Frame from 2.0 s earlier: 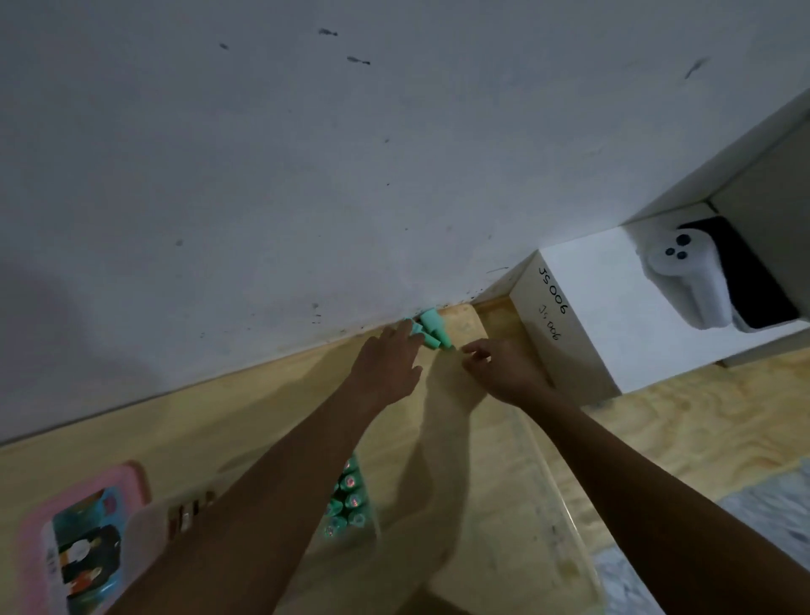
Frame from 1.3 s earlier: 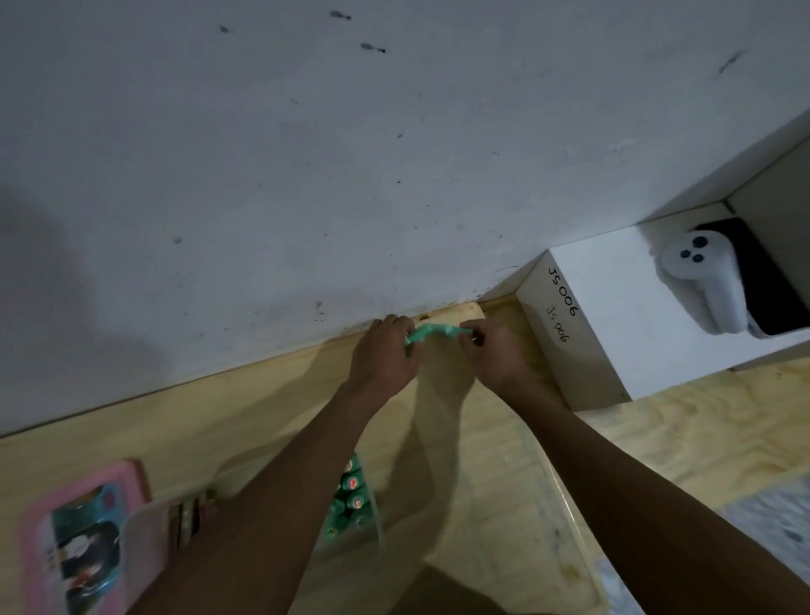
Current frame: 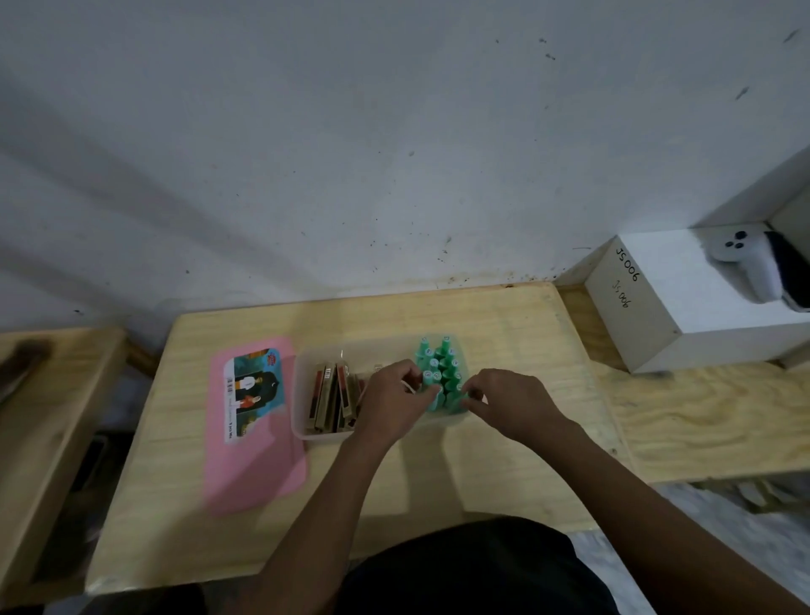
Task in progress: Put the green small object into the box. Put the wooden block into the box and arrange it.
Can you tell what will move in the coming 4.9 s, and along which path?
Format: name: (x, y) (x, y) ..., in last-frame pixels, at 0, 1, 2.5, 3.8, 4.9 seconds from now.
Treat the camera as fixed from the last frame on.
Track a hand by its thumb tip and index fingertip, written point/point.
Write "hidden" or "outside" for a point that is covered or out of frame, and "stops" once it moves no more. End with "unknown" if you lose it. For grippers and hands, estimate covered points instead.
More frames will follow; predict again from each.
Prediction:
small green bottle: (432, 379) (438, 396) (440, 412) stops
left hand: (439, 386)/(424, 390) (445, 407)/(436, 421) (441, 371)/(431, 363) (293, 382)/(298, 392) (295, 383)/(294, 383)
right hand: (460, 393)/(461, 386) (462, 397)/(472, 390) (459, 371)/(460, 371) (342, 389)/(345, 382) (339, 365)/(339, 372)

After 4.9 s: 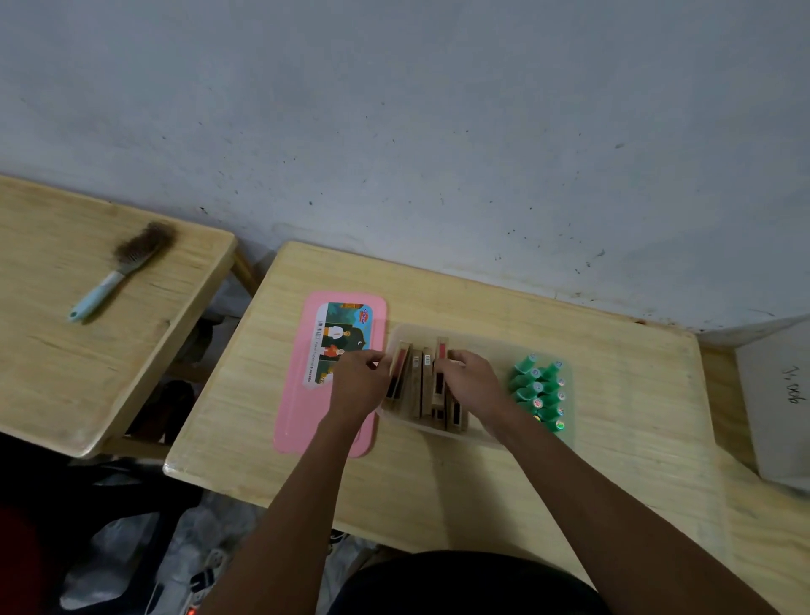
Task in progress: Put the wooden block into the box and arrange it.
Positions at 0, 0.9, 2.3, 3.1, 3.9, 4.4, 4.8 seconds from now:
slim gold and red block: (416, 383) (410, 384) (405, 381) (405, 381) (397, 378) stops
slim gold and red block: hidden hidden hidden hidden (420, 364) (420, 376) (404, 375)
right hand: (439, 356)/(434, 361) (421, 368)/(418, 389) (421, 376)/(419, 384) (408, 367)/(412, 387) (423, 367)/(427, 375) (416, 368)/(427, 374) (409, 371)/(406, 379)

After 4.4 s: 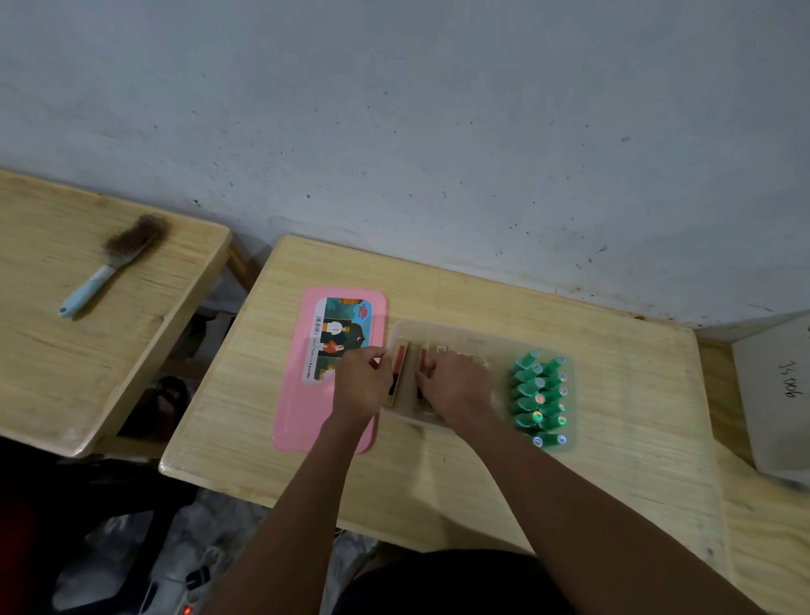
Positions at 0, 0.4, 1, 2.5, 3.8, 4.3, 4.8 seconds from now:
slim gold and red block: hidden hidden (435, 377) (409, 373) stops
slim gold and red block: hidden hidden hidden hidden (435, 376) (440, 362) (417, 376)
right hand: (417, 364)/(428, 370) (410, 367)/(406, 375) (426, 367)/(447, 368) (415, 366)/(413, 383) (431, 371)/(441, 389) (446, 352)/(436, 366) (421, 368)/(422, 392)

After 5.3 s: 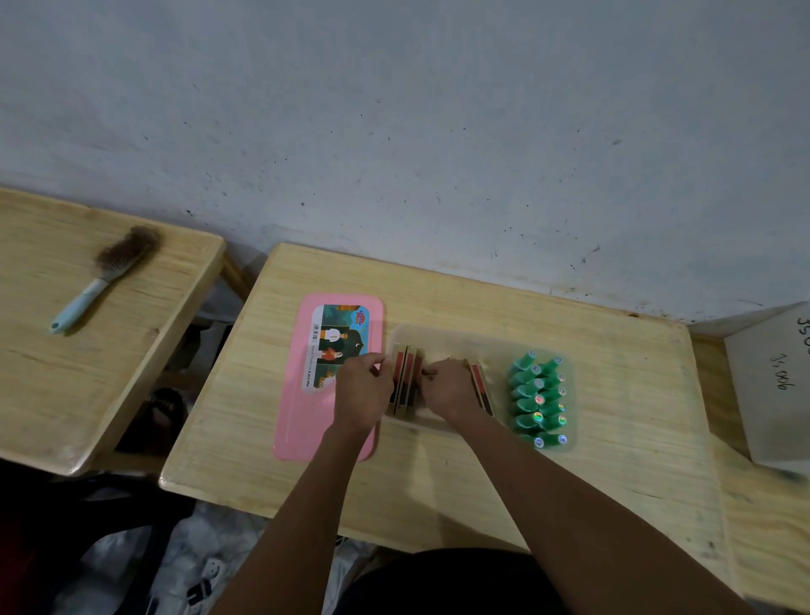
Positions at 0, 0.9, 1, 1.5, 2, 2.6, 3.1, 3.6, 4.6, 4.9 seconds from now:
slim gold and red block: hidden (434, 380) (435, 381) (411, 380) stops
slim gold and red block: hidden hidden hidden hidden hidden (459, 373) (458, 378) (455, 370) (423, 383) (423, 382)
right hand: (423, 375)/(422, 390) (447, 385)/(449, 379) (439, 387)/(449, 379) (410, 381)/(413, 375) (414, 383)/(412, 378) (462, 370)/(466, 363) (477, 384)/(474, 376) (440, 374)/(462, 378) (424, 387)/(421, 381) (446, 382)/(431, 376)

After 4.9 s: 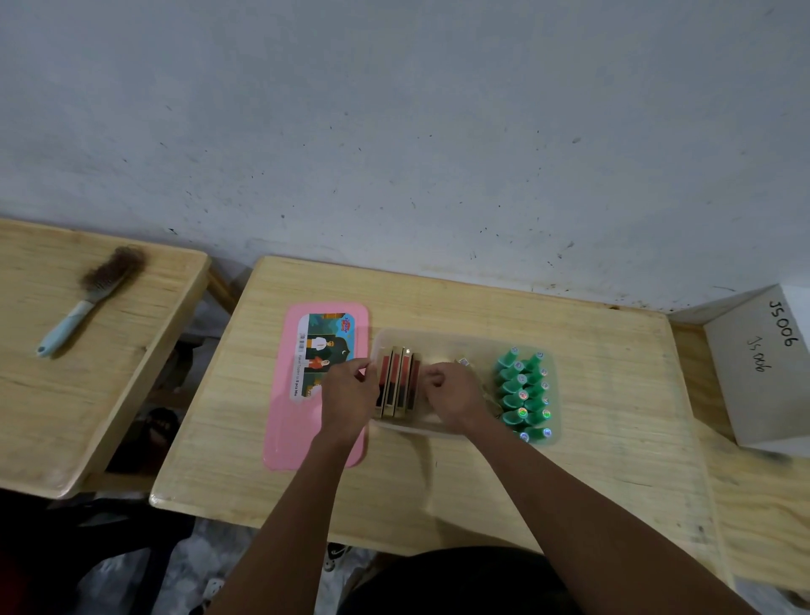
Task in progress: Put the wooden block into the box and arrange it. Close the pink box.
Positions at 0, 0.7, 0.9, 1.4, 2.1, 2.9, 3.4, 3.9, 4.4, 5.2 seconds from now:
slim gold and red block: hidden (442, 386) (423, 380) (412, 381) (412, 383) (412, 383) (412, 383) (412, 383) (412, 383) hidden
slim gold and red block: (470, 372) (470, 372) (470, 372) (470, 372) (454, 378) (440, 389) (422, 384) (422, 385) (420, 387) (423, 375)
left hand: (371, 363)/(371, 357) (371, 362)/(372, 357) (372, 362)/(374, 359) (372, 362)/(371, 356) (372, 363)/(371, 356) (372, 364)/(370, 355) (371, 364)/(371, 356) (371, 363)/(372, 358) (373, 363)/(372, 355) (315, 392)/(275, 397)
right hand: (435, 383)/(420, 378) (437, 395)/(443, 408) (412, 383)/(424, 390) (411, 380)/(409, 382) (455, 380)/(456, 366) (437, 385)/(425, 390) (430, 373)/(423, 378) (413, 383)/(418, 367) (416, 383)/(419, 369) (377, 428)/(378, 418)

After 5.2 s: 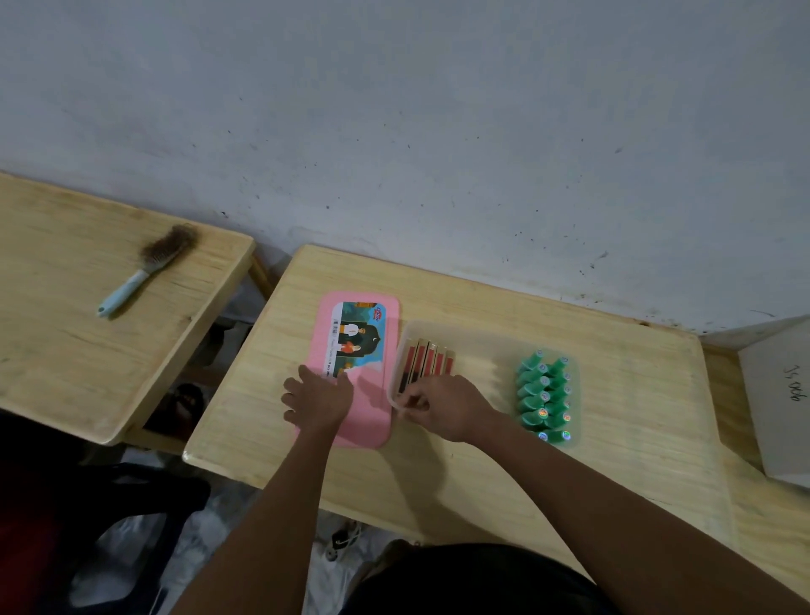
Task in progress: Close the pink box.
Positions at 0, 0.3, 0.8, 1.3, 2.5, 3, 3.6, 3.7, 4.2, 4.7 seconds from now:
pink lid with picture label: (353, 368) (349, 364) (375, 259) (489, 361) (495, 382) (500, 381) (495, 378) (496, 378) (496, 381) (533, 316)
clear plastic box: (486, 384) (486, 384) (486, 384) (486, 384) hidden hidden hidden hidden (481, 394) (515, 336)
left hand: (342, 374)/(304, 375) (318, 359)/(309, 364) (340, 281)/(339, 284) (389, 319)/(391, 319) (404, 382)/(387, 386) (451, 366)/(434, 325) (453, 364)/(437, 327) (446, 360)/(431, 325) (395, 349)/(405, 373) (441, 289)/(444, 316)
right hand: (399, 412)/(400, 403) (400, 413)/(402, 408) (447, 322)/(439, 325) (571, 349)/(560, 338) (557, 359)/(569, 343) (542, 363)/(551, 342) (530, 366)/(544, 340) (539, 367)/(549, 344) (568, 386)/(560, 377) (599, 332)/(590, 326)

